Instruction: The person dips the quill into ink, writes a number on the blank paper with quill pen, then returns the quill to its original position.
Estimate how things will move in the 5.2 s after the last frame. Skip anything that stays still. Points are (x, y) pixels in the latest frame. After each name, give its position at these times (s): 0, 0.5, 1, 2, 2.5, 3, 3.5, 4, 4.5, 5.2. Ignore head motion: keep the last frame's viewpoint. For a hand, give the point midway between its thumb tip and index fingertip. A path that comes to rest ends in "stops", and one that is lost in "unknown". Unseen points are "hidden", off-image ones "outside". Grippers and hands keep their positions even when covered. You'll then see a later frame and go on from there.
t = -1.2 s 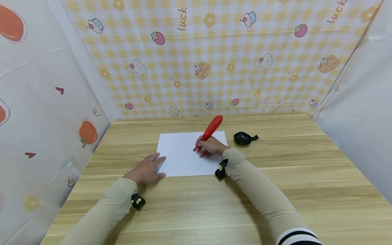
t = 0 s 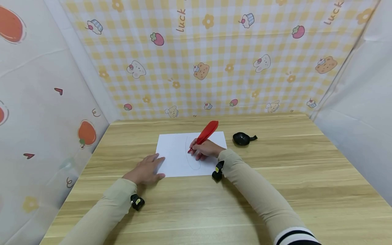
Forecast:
red feather quill pen: (205, 135) (204, 136) (203, 136) (207, 133) (217, 130) (233, 128) (250, 127) (260, 131) (260, 139) (260, 148)
right hand: (189, 149) (188, 151) (188, 151) (191, 147) (201, 142) (215, 137) (232, 134) (245, 132) (250, 138) (255, 141)

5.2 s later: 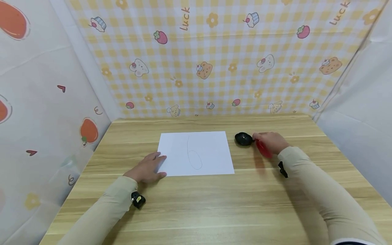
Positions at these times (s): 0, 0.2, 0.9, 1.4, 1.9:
red feather quill pen: (262, 148) (263, 155) (259, 160) stops

